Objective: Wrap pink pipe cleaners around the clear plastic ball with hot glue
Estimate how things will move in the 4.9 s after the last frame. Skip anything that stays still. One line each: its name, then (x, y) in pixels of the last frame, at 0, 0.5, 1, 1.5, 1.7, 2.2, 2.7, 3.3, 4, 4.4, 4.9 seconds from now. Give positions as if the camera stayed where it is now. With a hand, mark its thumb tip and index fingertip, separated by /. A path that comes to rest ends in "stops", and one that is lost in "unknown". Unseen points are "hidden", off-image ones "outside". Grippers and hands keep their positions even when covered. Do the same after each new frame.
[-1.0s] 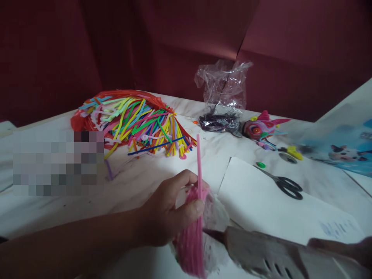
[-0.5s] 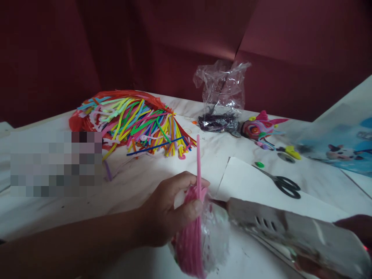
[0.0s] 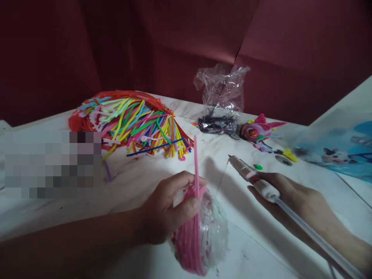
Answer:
clear plastic ball wrapped with pink pipe cleaners: (199, 230) (200, 226) (210, 222) (212, 222) (213, 224) (212, 226) (213, 221) (212, 218) (210, 218) (209, 216) (207, 217)
white hot glue gun: (256, 178) (235, 187) (240, 189) stops
left hand: (201, 201)/(206, 189) (199, 201)/(205, 190) (204, 202)/(209, 187) (212, 200)/(216, 189) (215, 199)/(219, 189) (215, 200)/(217, 193) (214, 200)/(219, 189) (217, 206)/(227, 192) (215, 201)/(225, 188) (216, 200)/(222, 187) (209, 203)/(212, 191)
right hand: (255, 188)/(257, 178) (249, 193)/(239, 185) (244, 226)/(212, 195) (213, 248)/(219, 195) (211, 251)/(218, 191) (215, 256)/(221, 189) (219, 243)/(223, 189) (224, 241)/(223, 189) (224, 240)/(221, 186) (208, 232)/(224, 188) (208, 226)/(217, 184)

